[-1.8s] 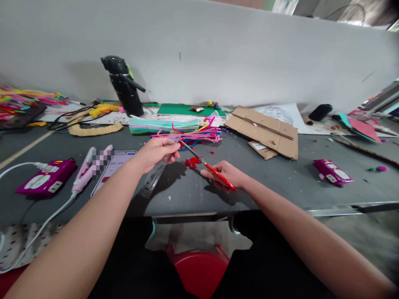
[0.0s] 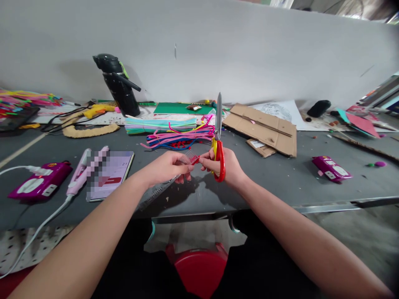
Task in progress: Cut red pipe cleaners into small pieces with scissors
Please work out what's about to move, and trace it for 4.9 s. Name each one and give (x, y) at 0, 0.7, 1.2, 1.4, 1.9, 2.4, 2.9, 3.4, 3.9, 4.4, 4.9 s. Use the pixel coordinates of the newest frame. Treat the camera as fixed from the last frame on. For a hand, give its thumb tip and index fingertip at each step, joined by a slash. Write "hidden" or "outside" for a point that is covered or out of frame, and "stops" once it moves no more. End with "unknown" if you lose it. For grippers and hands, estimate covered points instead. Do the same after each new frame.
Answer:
red and yellow scissors: (218, 142) (214, 169) (210, 169) (209, 169) (210, 169) (209, 168) (209, 168) (209, 168) (208, 167) (211, 164) (213, 159)
metal ruler: (162, 188) (147, 173) (149, 174) (149, 174) (149, 174) (149, 174) (150, 174) (150, 174) (149, 175) (154, 172) (153, 172)
short red pipe cleaner: (195, 159) (173, 142) (176, 143) stops
left hand: (198, 167)/(193, 172) (176, 146)/(171, 152) (179, 150)/(173, 156) (178, 150)/(173, 156) (179, 150)/(174, 156) (179, 151)/(174, 156) (179, 150)/(174, 155) (179, 150)/(173, 156) (178, 150)/(174, 153) stops
right hand: (198, 159)/(213, 159) (208, 179)/(222, 182) (204, 181)/(216, 182) (204, 180)/(217, 182) (204, 179)/(217, 182) (204, 179)/(217, 182) (204, 179)/(216, 182) (203, 179)/(215, 183) (202, 177)/(217, 180) (202, 173)/(219, 179) (205, 167)/(221, 176)

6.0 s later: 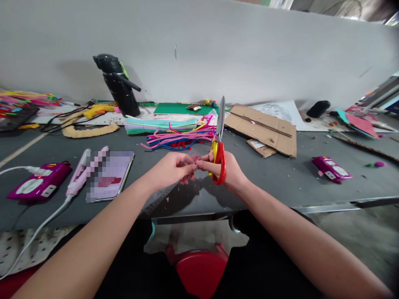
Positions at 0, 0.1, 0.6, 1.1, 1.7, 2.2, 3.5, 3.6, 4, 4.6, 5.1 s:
red and yellow scissors: (219, 144) (220, 143) (226, 140) (229, 140) (218, 166) (213, 169) (213, 169) (213, 169) (213, 169) (212, 167) (223, 157)
metal ruler: (165, 194) (165, 193) (165, 193) (166, 192) (146, 177) (147, 179) (149, 177) (149, 178) (151, 177) (145, 178) (162, 167)
short red pipe cleaner: (196, 161) (196, 160) (198, 161) (199, 160) (177, 141) (180, 145) (180, 146) (181, 146) (181, 146) hidden hidden
left hand: (201, 166)/(195, 172) (202, 167)/(196, 172) (200, 167)/(195, 170) (201, 161)/(199, 165) (178, 146)/(175, 152) (181, 149)/(178, 153) (181, 150)/(178, 153) (181, 150)/(178, 153) (182, 149)/(179, 152) (179, 155)/(174, 159) (181, 159)/(179, 161)
right hand: (197, 163)/(206, 164) (198, 162)/(207, 163) (203, 158)/(215, 160) (201, 156)/(216, 158) (211, 176)/(226, 182) (208, 180)/(216, 185) (207, 181)/(216, 185) (207, 181)/(215, 185) (208, 180)/(218, 184) (207, 179)/(220, 182) (214, 166)/(228, 171)

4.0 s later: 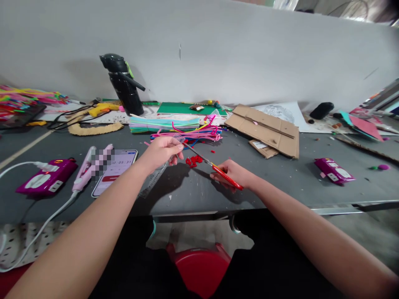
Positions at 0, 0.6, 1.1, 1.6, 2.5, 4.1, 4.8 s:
red and yellow scissors: (215, 168) (214, 165) (225, 155) (238, 166) (227, 160) (223, 162) (223, 162)
metal ruler: (155, 174) (149, 175) (165, 165) (178, 157) (155, 165) stops
bundle of pink and blue pipe cleaners: (190, 135) (190, 135) (190, 135) (190, 135) (187, 130) (171, 101) (177, 104)
left hand: (185, 147)/(182, 151) (183, 153)/(178, 157) (184, 158)/(182, 160) (178, 159)/(178, 154) (166, 141)/(168, 128) (157, 114)/(157, 114) (157, 124)/(162, 119)
right hand: (210, 178)/(221, 183) (210, 177)/(223, 181) (217, 165)/(231, 170) (248, 169)/(246, 168) (232, 154)/(229, 157) (178, 142)/(176, 142) (188, 99)/(192, 104)

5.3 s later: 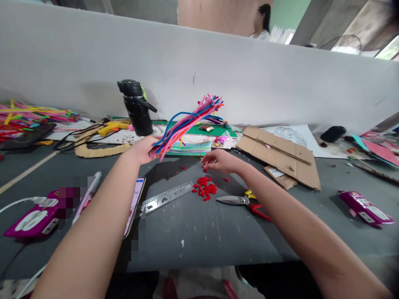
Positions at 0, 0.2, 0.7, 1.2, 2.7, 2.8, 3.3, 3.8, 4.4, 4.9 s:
bundle of pink and blue pipe cleaners: (187, 127) (184, 125) (186, 122) (190, 117) (198, 154) stops
right hand: (205, 168)/(205, 165) (198, 155)/(200, 159) (171, 146)/(176, 147) (196, 167)/(199, 169) (214, 160)/(214, 158) (214, 158)/(215, 161) (204, 174)/(202, 175) (203, 169)/(197, 168) (192, 164)/(182, 160) (183, 166)/(174, 160)

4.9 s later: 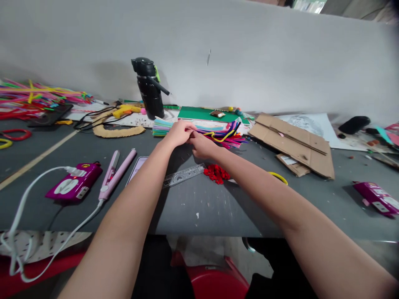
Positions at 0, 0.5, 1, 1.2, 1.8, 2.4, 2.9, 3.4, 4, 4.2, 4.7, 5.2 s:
bundle of pink and blue pipe cleaners: (211, 137) (210, 136) (209, 134) (210, 131) (206, 130) (207, 140) stops
left hand: (192, 131)/(197, 131) (192, 132)/(197, 132) (187, 130)/(188, 130) (188, 142)/(185, 145) (197, 139)/(195, 143) (204, 162)/(200, 168) (214, 175)/(216, 175) (221, 198)/(225, 196) (198, 187)/(198, 186) (200, 184)/(197, 182) (200, 179)/(193, 172) (186, 163)/(207, 143)
right hand: (195, 150)/(186, 144) (191, 153)/(189, 144) (202, 147)/(192, 140) (202, 146)/(191, 138) (199, 143)/(194, 140) (209, 150)/(200, 150) (251, 163)/(241, 159) (238, 168)/(229, 165) (254, 172)/(253, 173) (264, 178)/(270, 195) (256, 209)/(251, 212) (222, 261)/(218, 196)

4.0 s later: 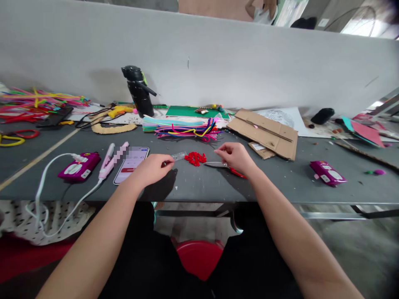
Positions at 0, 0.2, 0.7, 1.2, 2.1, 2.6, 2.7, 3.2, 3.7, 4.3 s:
pink hair straightener: (112, 161) (112, 161) (112, 161) (112, 161) (112, 161) (113, 159) (113, 159) (161, 138) (246, 139) (235, 170)
left hand: (175, 165)/(177, 167) (176, 164)/(176, 164) (179, 162)/(176, 158) (158, 142)/(180, 132) (130, 148)/(129, 146) (120, 165)/(103, 172) (120, 166)/(103, 172) (157, 155)/(155, 152) (197, 163)/(195, 162) (201, 166)/(201, 166)
right hand: (217, 153)/(218, 155) (217, 154)/(225, 167) (213, 176)/(211, 180) (180, 201)/(180, 163) (205, 171)/(201, 165) (207, 175)/(204, 173) (207, 175)/(204, 173) (198, 174)/(187, 174) (233, 145)/(232, 151) (228, 180)/(232, 183)

